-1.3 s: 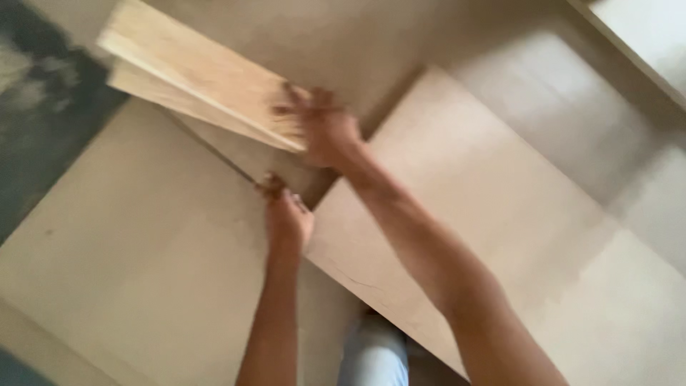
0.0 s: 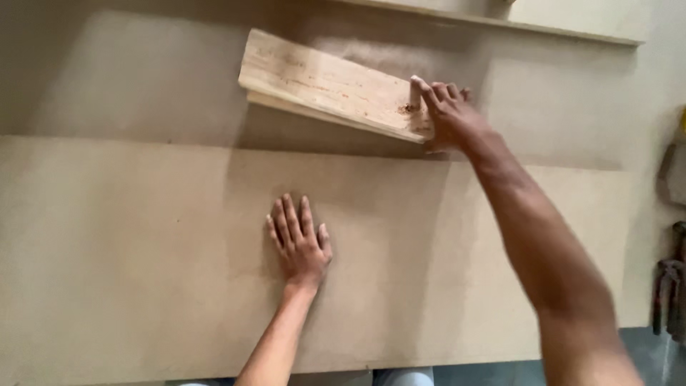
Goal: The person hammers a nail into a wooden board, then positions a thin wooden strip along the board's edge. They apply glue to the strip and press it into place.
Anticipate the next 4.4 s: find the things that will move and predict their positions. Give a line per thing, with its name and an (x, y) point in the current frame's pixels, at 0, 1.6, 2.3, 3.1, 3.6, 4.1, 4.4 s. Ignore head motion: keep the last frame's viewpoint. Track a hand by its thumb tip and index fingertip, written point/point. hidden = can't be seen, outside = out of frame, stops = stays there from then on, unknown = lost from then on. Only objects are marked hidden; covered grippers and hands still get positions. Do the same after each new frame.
stack of wooden blocks: (338, 88) hidden hidden (418, 137) stops
large rectangular MDF board: (300, 263) (300, 263) (322, 176) (340, 186) (365, 160) (397, 294) (397, 294)
thin reddish plywood strip: hidden hidden hidden (426, 370) outside (387, 177) (388, 120)
left hand: (324, 225)/(304, 198) (271, 123)/(258, 95) (270, 257)/(280, 255) (290, 255)/(298, 249) (324, 229)/(322, 225) (358, 262)/(345, 232) (352, 261)/(337, 238)
right hand: (428, 149)/(420, 74) (464, 104)/(486, 82) (336, 275)/(345, 252) (400, 326)/(393, 307) outside/(449, 366) (437, 161)/(437, 146) (410, 112)/(406, 96)

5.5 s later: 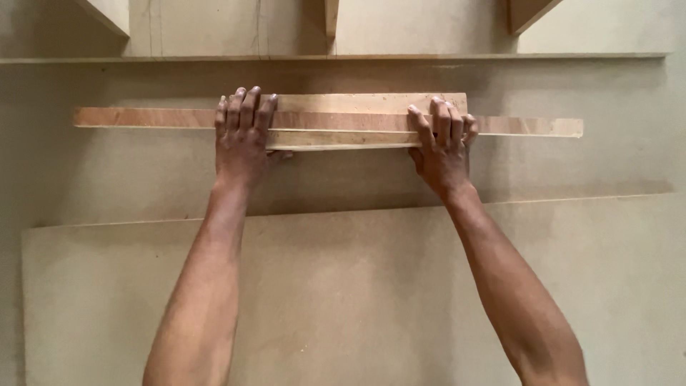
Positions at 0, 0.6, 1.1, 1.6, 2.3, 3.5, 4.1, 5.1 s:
stack of wooden blocks: (367, 121) (285, 218) stops
large rectangular MDF board: (367, 309) (367, 309) (328, 301) (294, 277) (314, 329) (314, 329) (329, 281) (355, 335)
thin reddish plywood strip: (332, 122) (260, 223) stops
left hand: (290, 157)/(270, 95) (286, 255)/(258, 224) outside/(276, 365) outside (240, 310)/(222, 291) (207, 248)/(173, 232) outside/(235, 374) outside
right hand: (408, 152)/(414, 109) (436, 246)/(474, 224) (371, 372)/(387, 352) outside (417, 305)/(446, 285) (432, 253)/(452, 234) (466, 379)/(455, 365) outside

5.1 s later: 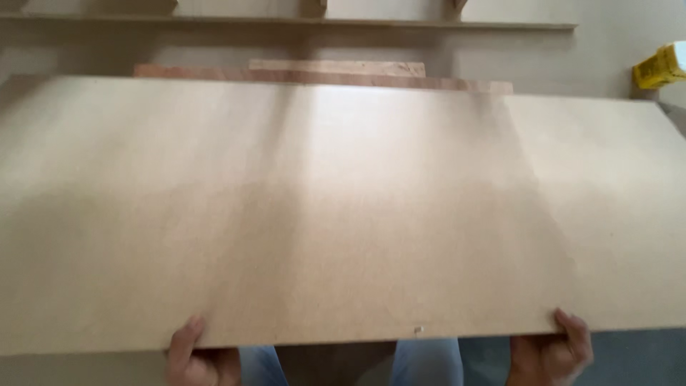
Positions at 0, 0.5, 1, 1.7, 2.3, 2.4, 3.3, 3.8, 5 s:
large rectangular MDF board: (343, 204) (345, 148) (353, 141) (345, 161) (351, 160) (349, 156) (251, 124) stops
left hand: (210, 323)/(180, 301) (246, 227)/(237, 214) (230, 237)/(233, 237) (239, 241)/(253, 265) (245, 251)/(251, 259) (247, 253)/(253, 260) (263, 228)/(274, 230) (255, 335)/(268, 319) outside
right hand: (558, 313)/(560, 280) (488, 223)/(491, 206) (487, 217)/(479, 212) (474, 220)/(464, 238) (449, 232)/(478, 221) (446, 233)/(478, 219) (431, 241)/(457, 233) (288, 269)/(281, 253) (218, 298)/(222, 287)

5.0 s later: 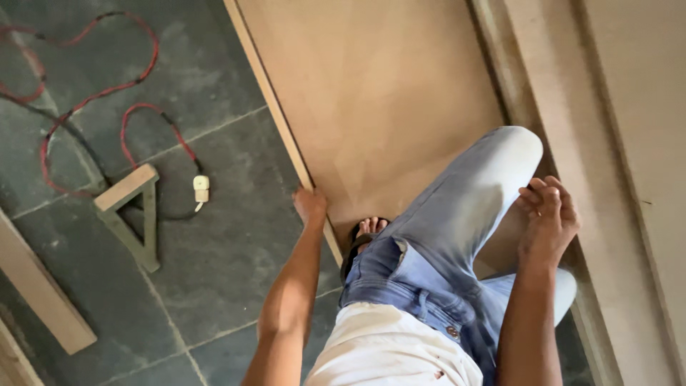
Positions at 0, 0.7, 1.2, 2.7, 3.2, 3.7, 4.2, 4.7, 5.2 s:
long pale MDF strip: (298, 166) (264, 161) (299, 155) (607, 184) (671, 187) (650, 198) stops
left hand: (315, 187)/(307, 191) (285, 189)/(292, 181) (290, 215)/(291, 206) (508, 125)/(523, 119) (582, 177)/(630, 156) outside (641, 312)/(672, 308) (627, 323)/(654, 316) outside
right hand: (553, 189)/(548, 180) (569, 175)/(563, 164) (531, 173)/(528, 160) (627, 264)/(645, 261) (619, 226)/(678, 216) outside outside outside outside

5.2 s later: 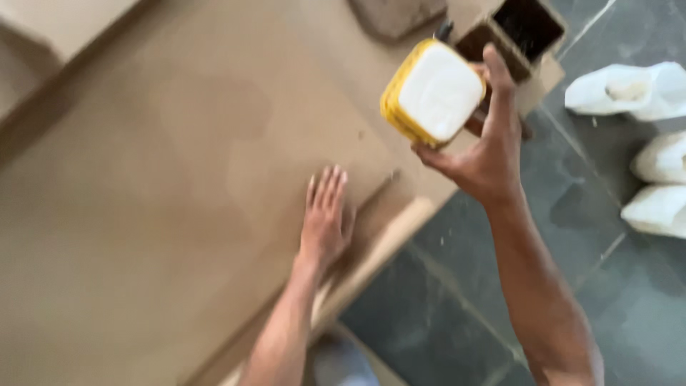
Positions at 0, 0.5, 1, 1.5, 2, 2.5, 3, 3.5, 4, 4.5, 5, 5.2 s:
long pale MDF strip: (327, 300) (327, 300) (327, 300) (327, 300) (327, 300) (222, 346) (224, 339) (226, 336) (220, 332) (223, 325) (215, 331) (215, 328)
yellow tub of white glue: (433, 92) (382, 268) (391, 299) stops
left hand: (350, 209)/(342, 176) (300, 331)/(295, 309) (328, 334)/(326, 317) (332, 332)/(328, 315) (333, 336)/(329, 319) (305, 289)/(325, 254) (306, 289)/(324, 253) (309, 285)/(326, 249) stops
right hand: (409, 145)/(492, 53) (372, 281)/(415, 243) (352, 293)/(372, 256) (362, 293)/(381, 259) (383, 308)/(386, 281) (404, 231)/(425, 181) (391, 221)/(419, 183) (389, 228)/(395, 194) (403, 239)/(384, 208) (445, 199)/(435, 161) (385, 252)/(380, 216) (409, 229)/(413, 188)

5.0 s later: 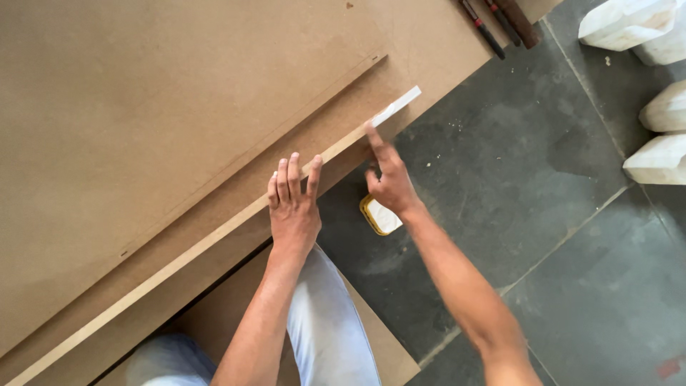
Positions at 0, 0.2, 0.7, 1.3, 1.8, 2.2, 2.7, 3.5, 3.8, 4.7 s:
long pale MDF strip: (214, 238) (215, 237) (212, 239) (214, 233) (212, 233) (211, 235) (216, 234) (209, 243) (197, 239) (186, 263)
left hand: (301, 199)/(317, 158) (300, 200)/(315, 159) (300, 199)/(315, 159) (301, 196)/(315, 154) (301, 196)/(316, 153) (299, 197)/(313, 154) (301, 194)/(314, 154) (295, 203)/(308, 160) (276, 217)/(272, 185) (242, 268)/(239, 239)
right hand: (374, 167)/(369, 121) (396, 145)/(399, 97) (371, 168)/(368, 120) (356, 168)/(351, 117) (353, 174)/(342, 126) (373, 150)/(380, 99) (355, 189)/(333, 152) (430, 119)/(437, 74) (368, 219)/(376, 188) (375, 259)/(378, 225)

